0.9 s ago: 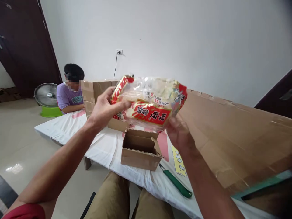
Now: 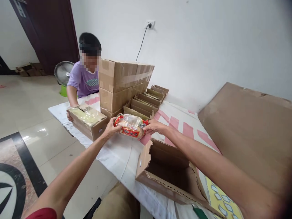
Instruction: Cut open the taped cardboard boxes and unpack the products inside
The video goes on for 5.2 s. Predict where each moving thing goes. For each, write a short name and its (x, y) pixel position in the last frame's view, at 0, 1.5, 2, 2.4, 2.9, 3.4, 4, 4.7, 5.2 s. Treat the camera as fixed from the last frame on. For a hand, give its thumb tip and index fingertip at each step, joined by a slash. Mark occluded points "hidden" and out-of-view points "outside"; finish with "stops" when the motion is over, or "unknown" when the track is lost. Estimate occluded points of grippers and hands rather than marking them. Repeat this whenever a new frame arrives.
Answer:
clear and red snack bag: (131, 126) (141, 125) (141, 125) (141, 125) hidden hidden hidden hidden hidden
open empty cardboard box: (171, 176) (159, 167) (130, 141) (130, 135) (132, 131) (132, 128) (133, 127) (138, 120) (136, 120)
left hand: (123, 126)/(119, 118) (136, 167)/(134, 150) (120, 153)/(109, 142) (128, 151)/(118, 140) (129, 147)/(121, 135) (131, 145)/(122, 133) (131, 145)/(124, 133) (135, 137)/(129, 125) (136, 138)/(135, 125)
right hand: (140, 131)/(144, 129) (170, 183)/(175, 153) (142, 163)/(153, 136) (140, 152)/(150, 130) (143, 145)/(151, 127) unknown

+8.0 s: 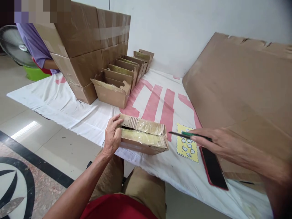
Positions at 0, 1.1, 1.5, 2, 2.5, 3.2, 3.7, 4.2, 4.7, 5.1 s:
taped cardboard box with torn flap: (142, 135) (141, 137) (144, 139) (140, 128) (141, 127) (143, 127) (142, 127) (141, 126) (142, 125) (141, 128)
green utility knife: (194, 136) (185, 181) (185, 181) (170, 157) (163, 129) (146, 116) (146, 117) (167, 129) (185, 140) (174, 161)
left hand: (117, 129)/(123, 121) (122, 132)/(129, 126) (123, 133)/(127, 133) (123, 121)/(129, 119) (128, 117)/(129, 121) (127, 118)/(129, 119) (127, 118)/(128, 120) (126, 117)/(127, 119) (124, 120)/(131, 112) (117, 131)/(123, 132)
right hand: (193, 136)/(189, 135) (159, 143)/(158, 136) (161, 144)/(159, 138) (171, 160)/(167, 153) (161, 129)/(159, 134) (146, 119)/(149, 125) (147, 120)/(151, 123) (156, 125)/(158, 129) (183, 140)/(179, 141) (172, 140)/(169, 137)

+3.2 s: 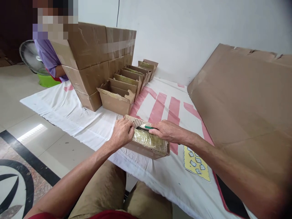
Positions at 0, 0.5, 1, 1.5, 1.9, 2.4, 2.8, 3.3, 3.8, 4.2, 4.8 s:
taped cardboard box with torn flap: (147, 138) (146, 138) (144, 137) (146, 137) (145, 141) (142, 143) (144, 138) (144, 138) (143, 137) (142, 138) (143, 144)
green utility knife: (151, 128) (150, 129) (172, 142) (193, 154) (179, 175) stops
red noodle packet: hidden hidden hidden hidden (143, 137) (143, 137) (143, 137) (143, 137) (143, 137) (140, 136) (156, 131)
left hand: (131, 127)/(133, 129) (130, 127)/(131, 129) (129, 127)/(131, 129) (127, 130)/(135, 123) (120, 142)/(126, 144) (118, 152)/(125, 153) (125, 146)/(126, 146) (123, 141)/(126, 135) (115, 141)/(117, 129) (117, 140)/(121, 139) (117, 143)/(122, 140)
right hand: (150, 130)/(153, 136) (151, 131)/(155, 135) (161, 137)/(163, 141) (190, 154)/(186, 155) (178, 154)/(175, 150) (156, 124)/(155, 128) (152, 116)/(152, 121) (159, 124)/(156, 126) (178, 152)/(170, 151) (150, 142)/(152, 144) (179, 131)/(174, 130)

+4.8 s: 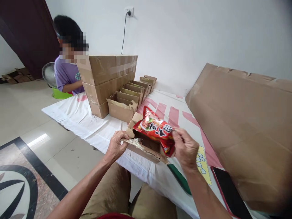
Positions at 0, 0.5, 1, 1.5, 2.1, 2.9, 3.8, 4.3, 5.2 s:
taped cardboard box with torn flap: (145, 145) (146, 140) (146, 140) (146, 140) (146, 140) (146, 140) (145, 141) (136, 136) (116, 121)
red noodle packet: (154, 130) (143, 136) (139, 80) (109, 90) (115, 115) (119, 117) (120, 103) stops
left hand: (124, 143)/(128, 140) (127, 133)/(129, 120) (117, 85)/(114, 77) (91, 95)/(90, 89) unknown
right hand: (173, 131)/(169, 131) (166, 121)/(163, 118) (152, 84)/(160, 78) (120, 90)/(125, 82) (125, 115)/(125, 114) (170, 130)/(172, 128) (156, 147)/(174, 131) (145, 150)/(146, 135) (124, 129)/(125, 116)

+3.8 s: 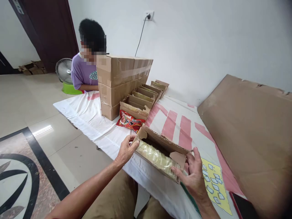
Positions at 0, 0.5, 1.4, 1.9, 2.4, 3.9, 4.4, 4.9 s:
taped cardboard box with torn flap: (161, 155) (151, 148) (126, 126) (129, 120) stops
taped cardboard box: hidden hidden (94, 113) (94, 113) (94, 113) (107, 132) (142, 149) (142, 149)
left hand: (139, 141)/(138, 138) (130, 134)/(131, 133) (124, 132)/(118, 130) (127, 125)/(121, 122) (95, 119)/(92, 111) (93, 127)/(88, 122) (101, 132)/(101, 131) (96, 130)/(97, 132)
right hand: (173, 163)/(193, 147) (159, 164)/(163, 148) (135, 136)/(137, 122) (136, 128)/(140, 115) (141, 133)/(146, 123) (120, 151)/(128, 137) (154, 171)/(161, 163) (160, 185)/(161, 177)

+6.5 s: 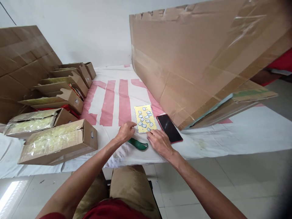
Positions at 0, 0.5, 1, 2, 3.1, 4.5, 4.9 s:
small blue-edged white label: (92, 134) (92, 134) (92, 134) (93, 134) (101, 127) (110, 155) (115, 156)
left hand: (132, 130)/(137, 125) (134, 131)/(135, 127) (122, 132)/(121, 127) (79, 155)/(85, 152) (73, 146)/(74, 140) (109, 155)/(108, 157) (110, 160)/(113, 162)
right hand: (149, 135)/(148, 136) (145, 127)/(145, 131) (132, 131)/(134, 135) (95, 135)/(91, 133) (103, 129)/(101, 130) (114, 148)/(111, 154) (117, 151)/(116, 154)

